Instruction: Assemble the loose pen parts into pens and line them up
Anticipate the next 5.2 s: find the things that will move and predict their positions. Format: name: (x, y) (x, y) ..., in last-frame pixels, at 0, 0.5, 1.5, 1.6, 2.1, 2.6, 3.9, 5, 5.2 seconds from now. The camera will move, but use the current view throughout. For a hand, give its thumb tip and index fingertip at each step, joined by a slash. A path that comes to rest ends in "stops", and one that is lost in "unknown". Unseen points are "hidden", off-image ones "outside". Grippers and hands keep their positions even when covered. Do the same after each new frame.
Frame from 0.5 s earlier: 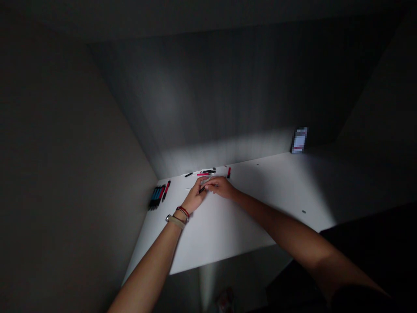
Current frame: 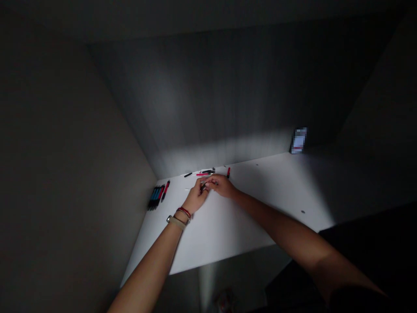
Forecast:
black pen grip section: (203, 187) (221, 172) (222, 173) (222, 174) (211, 186) (209, 180) (208, 184) (195, 180) (191, 180)
white ink refill: (201, 170) (201, 170) hidden hidden (194, 172) (195, 175) (202, 175) (192, 171) (186, 170)
right hand: (205, 183)/(205, 184) (222, 169)/(220, 168) (222, 170)/(220, 168) (222, 170)/(220, 168) (207, 180)/(207, 179) (208, 182)/(208, 180) (208, 177)/(209, 179) (211, 188)/(208, 185) (211, 190)/(209, 189)

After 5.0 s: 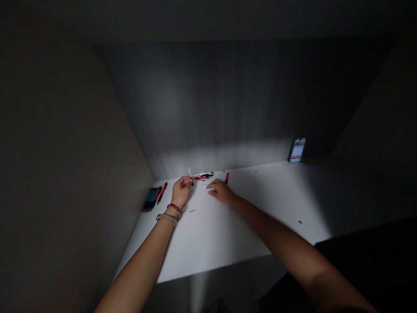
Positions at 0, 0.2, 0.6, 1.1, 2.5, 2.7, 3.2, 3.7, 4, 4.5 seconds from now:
black pen grip section: (193, 183) (189, 183) (175, 182) (174, 182) (183, 184) (181, 184) (180, 184) (185, 185) (187, 185) (192, 187)
white ink refill: (190, 174) (184, 173) (168, 176) (169, 176) (180, 176) (178, 176) (177, 176) (179, 177) (181, 176) (192, 180)
red pen barrel: (227, 177) (227, 177) (227, 177) (227, 177) (227, 177) (227, 177) (227, 177) (230, 178) (225, 176) (205, 188)
left hand: (193, 180)/(192, 180) (188, 180)/(187, 177) (172, 173)/(174, 176) (173, 176)/(173, 179) (176, 172)/(184, 175) (179, 175)/(183, 177) (183, 181)/(183, 177) (186, 181)/(182, 176) (188, 180)/(187, 177) (204, 183)/(204, 184)
right hand: (208, 192)/(205, 189) (208, 194)/(206, 194) (208, 195)/(206, 193) (208, 194)/(207, 192) (211, 192)/(208, 192) (219, 182)/(216, 183) (228, 181)/(224, 179) (231, 179)/(230, 179) (225, 177)/(226, 178) (205, 188)/(206, 187)

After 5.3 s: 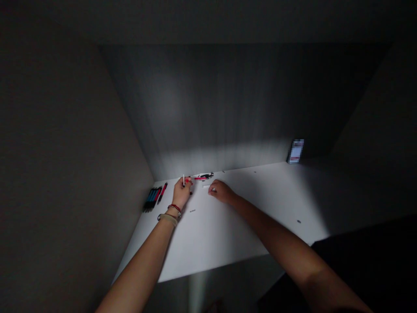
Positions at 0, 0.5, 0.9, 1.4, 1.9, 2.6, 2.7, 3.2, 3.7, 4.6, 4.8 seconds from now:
black pen grip section: (184, 185) (184, 184) (185, 184) (187, 187) (190, 184) (184, 183) (185, 183) (192, 186) stops
white ink refill: (184, 180) (183, 178) (185, 177) (187, 177) (190, 177) (184, 177) (185, 177) (195, 181) (196, 181) (190, 180) (191, 180)
red pen barrel: (190, 185) (194, 186) (194, 186) (194, 188) (200, 188) (194, 187) (195, 187) (201, 191) stops
tiny white pen clicker piece: hidden hidden hidden (201, 191) (201, 202) (201, 201) (201, 200) (205, 180) hidden hidden hidden
left hand: (192, 180)/(191, 180) (192, 181)/(192, 180) (194, 181)/(193, 178) (192, 181)/(194, 177) (201, 181)/(202, 180) (196, 178)/(195, 178) (196, 179)/(195, 178) (205, 186)/(203, 178) (207, 186)/(205, 181) (201, 181)/(201, 181) (202, 182)/(201, 181)
right hand: (210, 193)/(209, 194) (208, 189)/(206, 187) (204, 194)/(200, 190) (200, 193)/(200, 190) (199, 189)/(200, 191) (200, 201)/(200, 202) (201, 199)/(201, 202) (207, 181)/(204, 181) (205, 183)/(197, 179) (210, 189)/(209, 191) (210, 186)/(207, 187)

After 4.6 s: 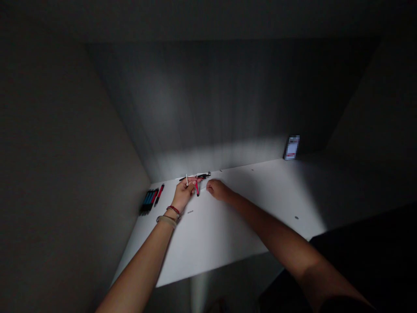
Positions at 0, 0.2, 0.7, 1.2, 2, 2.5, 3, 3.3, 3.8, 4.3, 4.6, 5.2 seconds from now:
white ink refill: (187, 180) (188, 181) (189, 181) (191, 182) (186, 181) (188, 181) (196, 185) (197, 185) (197, 184) (196, 183) (190, 184) (191, 183)
red pen barrel: (197, 188) (199, 189) (200, 188) (202, 189) (204, 180) (204, 186) (206, 186) (206, 186) (206, 186) (205, 185) (199, 180) (198, 181)
left hand: (198, 181)/(198, 180) (199, 182)/(198, 181) (202, 184)/(199, 179) (205, 185)/(201, 179) (199, 182)/(196, 177) (200, 184)/(199, 180) (206, 186)/(207, 192) (205, 185)/(209, 193) (205, 185)/(208, 193) (204, 184)/(206, 189) (202, 185)/(200, 183) (201, 187)/(199, 185)
right hand: (208, 189)/(207, 191) (207, 185)/(205, 187) (207, 179)/(205, 180) (202, 182)/(199, 181) (206, 177)/(205, 176) (205, 178)/(205, 178) (205, 180)/(206, 181) (204, 182)/(204, 183) (204, 182)/(205, 183) (207, 178)/(208, 177) (202, 184)/(204, 180) (203, 188)/(203, 189)

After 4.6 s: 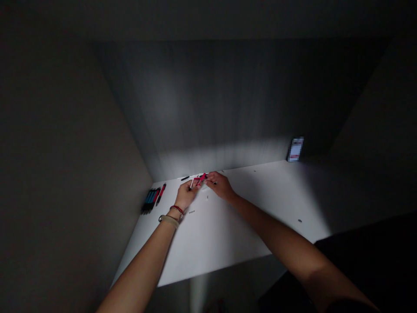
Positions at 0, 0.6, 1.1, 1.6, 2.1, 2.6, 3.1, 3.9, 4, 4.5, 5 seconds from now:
black pen grip section: (190, 189) (190, 189) (193, 191) (196, 190) (193, 187) hidden hidden (199, 188) (196, 182) (199, 182) (197, 179)
red pen barrel: (201, 180) (200, 182) (203, 185) (206, 182) (207, 185) (207, 186) (205, 190) (205, 189) (205, 186) stops
left hand: (203, 185)/(202, 183) (203, 187)/(200, 185) (204, 191)/(202, 189) (208, 188)/(208, 183) (193, 190)/(198, 184) (193, 190)/(200, 183) (196, 193)/(202, 178) (197, 190)/(199, 170) (192, 183)/(190, 167) (199, 180)/(196, 184) (198, 180)/(197, 175)
right hand: (204, 184)/(206, 180) (205, 189)/(205, 189) (206, 181)/(204, 182) (205, 180)/(204, 180) (205, 186)/(201, 186) (205, 187)/(202, 188) (203, 192)/(202, 194) (199, 192)/(199, 191) (200, 188)/(199, 185) (201, 186)/(201, 183) (202, 183)/(204, 187)

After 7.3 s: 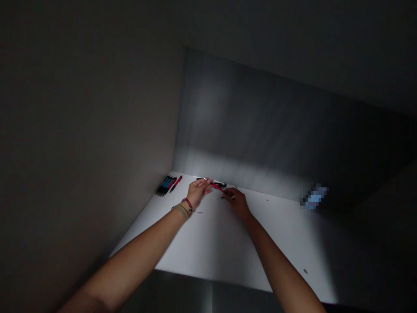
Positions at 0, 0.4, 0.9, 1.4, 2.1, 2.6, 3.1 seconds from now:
black pen grip section: (210, 182) (213, 182) (213, 183) (212, 188) (201, 187) stops
red pen barrel: (218, 188) (220, 189) (219, 189) (220, 190) (209, 181) stops
left hand: (211, 181)/(210, 181) (212, 181)/(212, 178) (213, 182)/(214, 180) (215, 191)/(215, 188) (205, 185)/(208, 186) stops
right hand: (223, 194)/(224, 194) (222, 194)/(222, 201) (226, 191)/(224, 203) (229, 188)/(230, 200) (234, 189)/(234, 192) (235, 186)/(235, 186) (236, 187)/(236, 186)

